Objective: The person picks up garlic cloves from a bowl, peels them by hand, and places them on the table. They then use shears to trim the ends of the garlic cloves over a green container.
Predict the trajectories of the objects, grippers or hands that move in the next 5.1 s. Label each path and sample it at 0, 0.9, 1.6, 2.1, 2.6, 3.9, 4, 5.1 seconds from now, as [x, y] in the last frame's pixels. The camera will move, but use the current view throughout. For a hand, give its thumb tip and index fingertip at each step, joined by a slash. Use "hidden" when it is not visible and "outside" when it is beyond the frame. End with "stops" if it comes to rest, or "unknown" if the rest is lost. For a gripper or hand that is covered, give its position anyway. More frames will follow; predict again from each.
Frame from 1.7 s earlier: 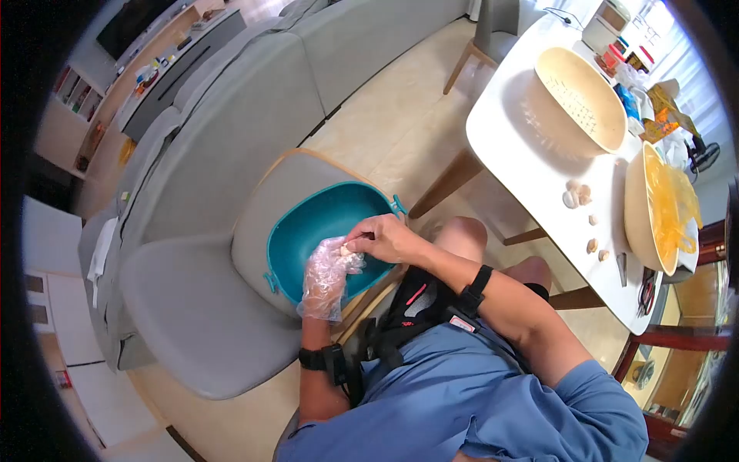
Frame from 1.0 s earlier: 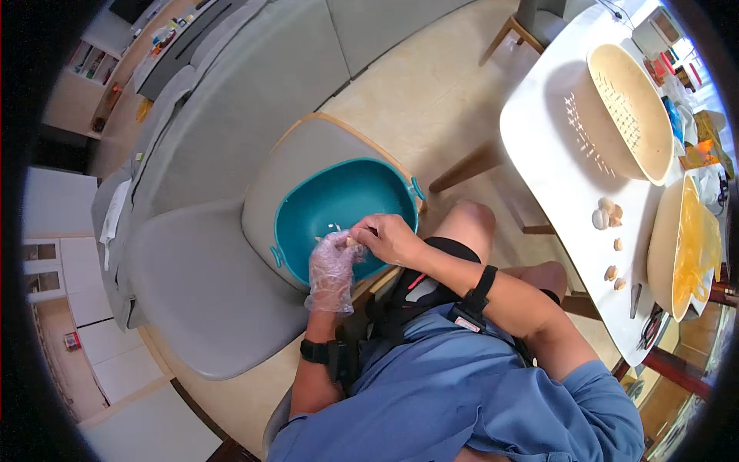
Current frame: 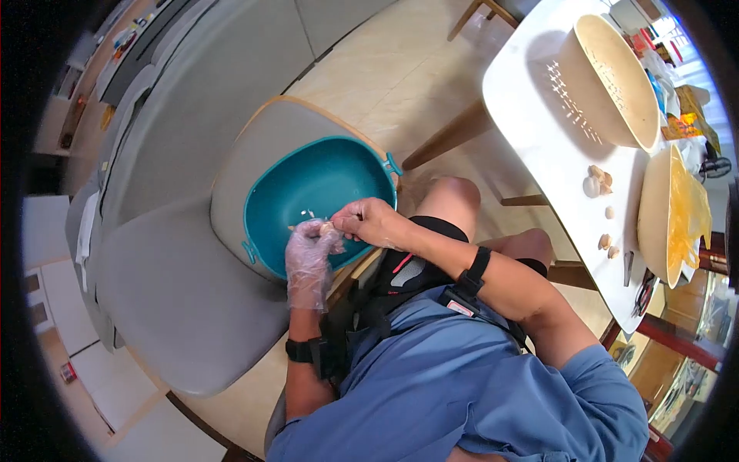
grey padded chair with wooden frame: [222, 231] [215, 210] [224, 215] [227, 205] stops
left hand: [337, 230]/[328, 222] [331, 220]/[322, 217] [346, 229]/[336, 220] [346, 231]/[338, 219] [349, 227]/[340, 215] [353, 323]/[350, 322] [339, 329]/[335, 326] [335, 399]/[333, 397]
right hand: [334, 222]/[333, 228] [360, 165]/[382, 162] [389, 167]/[404, 177] [481, 167]/[475, 169] [490, 383]/[488, 377] [475, 354]/[469, 345] [479, 352]/[473, 343] [493, 342]/[493, 340]

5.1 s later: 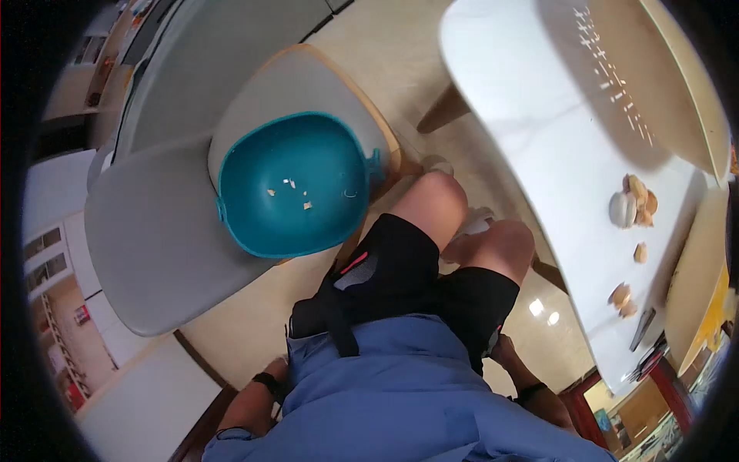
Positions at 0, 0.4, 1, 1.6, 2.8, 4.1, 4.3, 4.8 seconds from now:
small pale garlic clove: hidden hidden hidden hidden [277, 212] [279, 195] [271, 200] [277, 196]
left hand: [300, 368]/[301, 365] [310, 305]/[316, 296] [297, 293]/[299, 288] [282, 288]/[277, 270] [243, 208]/[285, 184] [275, 212]/[281, 194] [271, 213]/[276, 197] [278, 213]/[278, 196]
right hand: [482, 343]/[483, 341] [483, 340]/[485, 337] [483, 325]/[476, 321] [497, 316]/[507, 307] [274, 227]/[274, 205] [281, 200]/[287, 195] [276, 202]/[280, 200] [279, 191]/[286, 194]

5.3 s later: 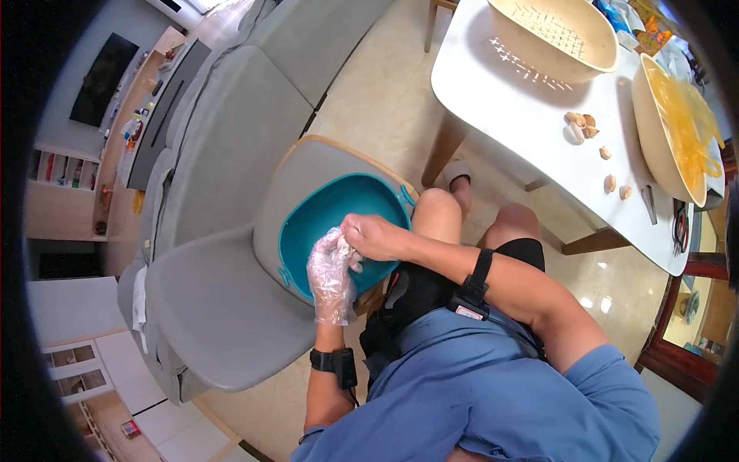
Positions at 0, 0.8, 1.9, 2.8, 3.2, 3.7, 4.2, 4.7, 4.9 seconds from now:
black and red kitchen shears: [680, 228] [680, 228] [680, 228] [680, 228] [680, 228] [680, 228] [687, 220] [689, 244] [691, 266]
small pale garlic clove: [344, 237] [341, 235] hidden hidden hidden hidden hidden [347, 250] [341, 253]
left hand: [349, 240]/[342, 232] [333, 245]/[332, 235] [334, 243]/[344, 232] [338, 248]/[345, 243] [330, 239]/[346, 230] [337, 236]/[350, 235] [351, 247]/[352, 232] [334, 234]/[347, 231] [332, 232]/[347, 230]
right hand: [343, 228]/[345, 236] [337, 235]/[345, 233] [342, 241]/[352, 233] [341, 239]/[341, 227] [340, 265]/[325, 256] [527, 286]/[520, 278] [679, 229]/[689, 220] [693, 244]/[690, 238] [704, 269]/[699, 260]

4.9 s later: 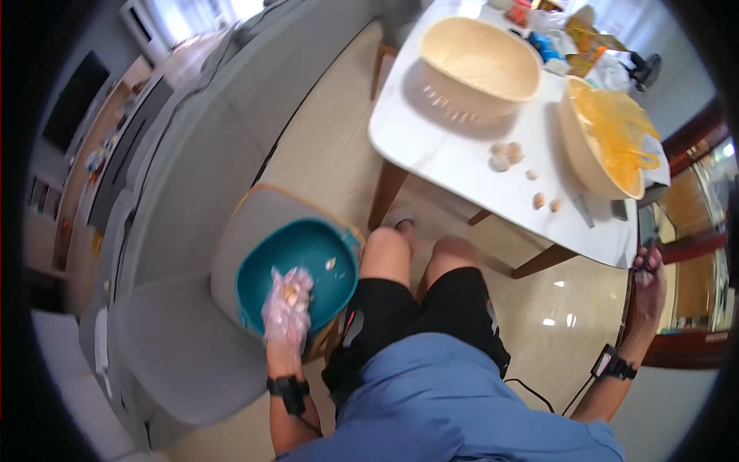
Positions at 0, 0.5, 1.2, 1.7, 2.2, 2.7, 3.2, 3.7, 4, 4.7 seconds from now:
black and red kitchen shears: [641, 254] [433, 253] [317, 255] [301, 261] [327, 268] [339, 279] [341, 282] [343, 284] [344, 284] [323, 268]
small pale garlic clove: [290, 293] [299, 287] [287, 278] [300, 286] [292, 283] [300, 280] [304, 285] [307, 286] [310, 286] [384, 250]
left hand: [280, 273]/[294, 271] [310, 287]/[304, 278] [276, 278]/[291, 268] [289, 288]/[295, 275] [286, 291]/[291, 279] [318, 294]/[308, 280] [318, 297]/[307, 284] [319, 298]/[309, 284] [313, 298]/[304, 281] [346, 298]/[341, 282]
right hand: [656, 252]/[649, 246] [430, 294]/[420, 252] [314, 281]/[309, 248] [305, 278]/[291, 250] [335, 298]/[316, 257] [360, 291]/[326, 267] [363, 292]/[327, 269] [364, 292]/[328, 269] [362, 301]/[331, 272] [345, 284]/[321, 253]

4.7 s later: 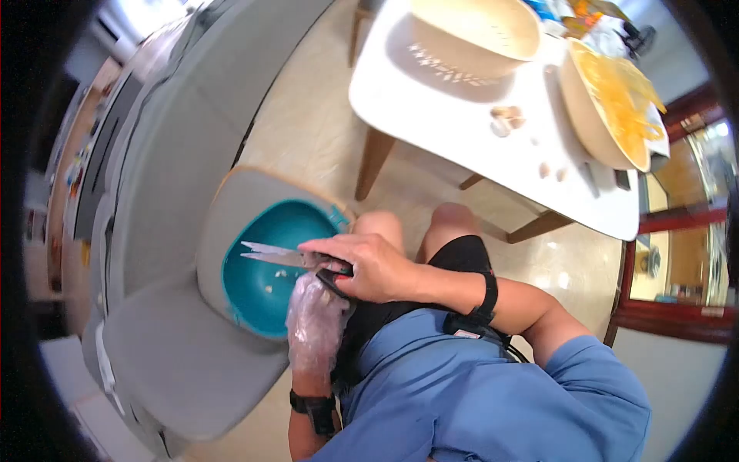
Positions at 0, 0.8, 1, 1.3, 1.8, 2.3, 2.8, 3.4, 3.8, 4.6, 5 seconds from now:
black and red kitchen shears: [309, 260] [525, 145] [530, 132] [550, 136] [557, 142] [540, 141] [566, 155] [546, 191] [551, 185] [592, 190] [574, 179]
small pale garlic clove: [377, 235] [507, 163] [504, 150] [499, 134] [490, 111] stops
tan garlic clove: hidden hidden hidden hidden hidden hidden [523, 157] [524, 162] [540, 162] [551, 180] [561, 195]
left hand: [339, 292]/[332, 274] [506, 157]/[506, 160] [518, 148]/[515, 155] [484, 105]/[478, 102] [442, 91]/[433, 85] [535, 163]/[531, 160] [526, 154]/[533, 159] [529, 179]/[531, 164] [535, 169]/[539, 159] [547, 192]/[553, 177] [556, 198]/[550, 192]
right hand: [337, 277]/[305, 246] [513, 168]/[520, 125] [525, 156]/[534, 116] [547, 158]/[556, 126] [551, 165]/[560, 133] [539, 167]/[544, 121] [556, 184]/[565, 138] [543, 230]/[558, 176] [550, 227]/[560, 173] [575, 214]/[596, 167] [572, 209]/[582, 160]

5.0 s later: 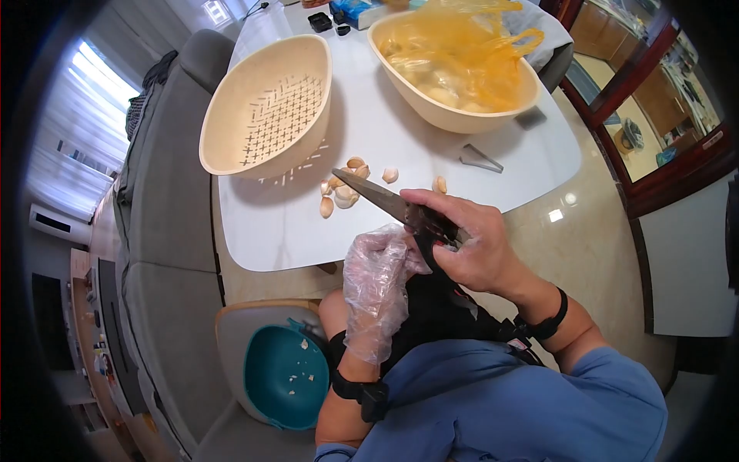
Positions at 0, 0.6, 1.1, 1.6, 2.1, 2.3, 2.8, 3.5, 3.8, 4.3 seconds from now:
black and red kitchen shears: [413, 218] [391, 224] [397, 224] [433, 255] [435, 261] [439, 258] [372, 325] [329, 382] [330, 381] [286, 378]
tan garlic clove: [410, 241] [401, 245] [394, 249] [389, 242] [398, 251] [400, 243] [329, 324] [305, 392] stops
left hand: [408, 246]/[404, 241] [402, 258]/[392, 243] [403, 253]/[398, 238] [394, 251]/[398, 237] [399, 259]/[399, 248] [401, 257]/[400, 246] [332, 334]/[337, 326] [306, 393]/[310, 393] [302, 393]/[308, 391] [303, 395]/[304, 389]
right hand: [434, 243]/[408, 193] [425, 245]/[382, 196] [414, 259]/[390, 200] [454, 303]/[431, 240] [451, 301]/[431, 245] [453, 293]/[432, 242] [404, 341]/[363, 319] [338, 386]/[326, 385] [336, 384]/[327, 380] [304, 389]/[279, 373]

